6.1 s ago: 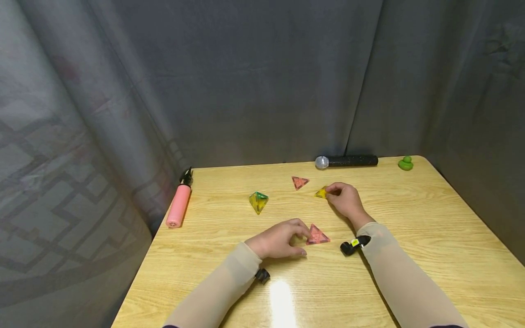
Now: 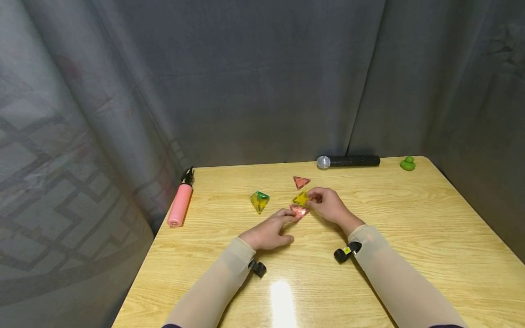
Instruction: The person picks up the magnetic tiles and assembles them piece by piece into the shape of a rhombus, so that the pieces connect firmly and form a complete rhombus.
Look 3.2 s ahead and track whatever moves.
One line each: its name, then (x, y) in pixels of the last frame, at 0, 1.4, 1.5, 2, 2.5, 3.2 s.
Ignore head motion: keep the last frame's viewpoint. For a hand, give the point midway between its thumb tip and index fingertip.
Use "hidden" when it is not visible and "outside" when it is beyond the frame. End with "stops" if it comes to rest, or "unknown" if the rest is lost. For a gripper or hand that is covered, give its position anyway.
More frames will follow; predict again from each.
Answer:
right hand: (309, 202) (309, 207) (309, 207) (314, 203) (318, 192) (309, 185)

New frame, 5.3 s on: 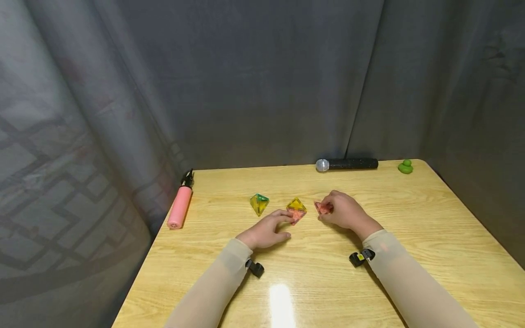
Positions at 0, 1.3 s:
right hand: (324, 214) (331, 204)

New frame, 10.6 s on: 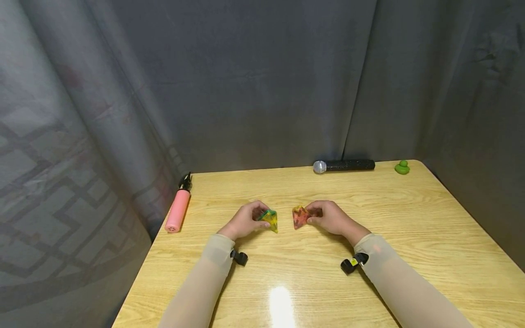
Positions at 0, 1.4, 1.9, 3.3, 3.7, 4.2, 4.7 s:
yellow and green magnetic tile assembly: (270, 220) (281, 224) (283, 224) (281, 222) (282, 222) stops
left hand: (273, 220) (283, 226) (283, 226) (282, 224) stops

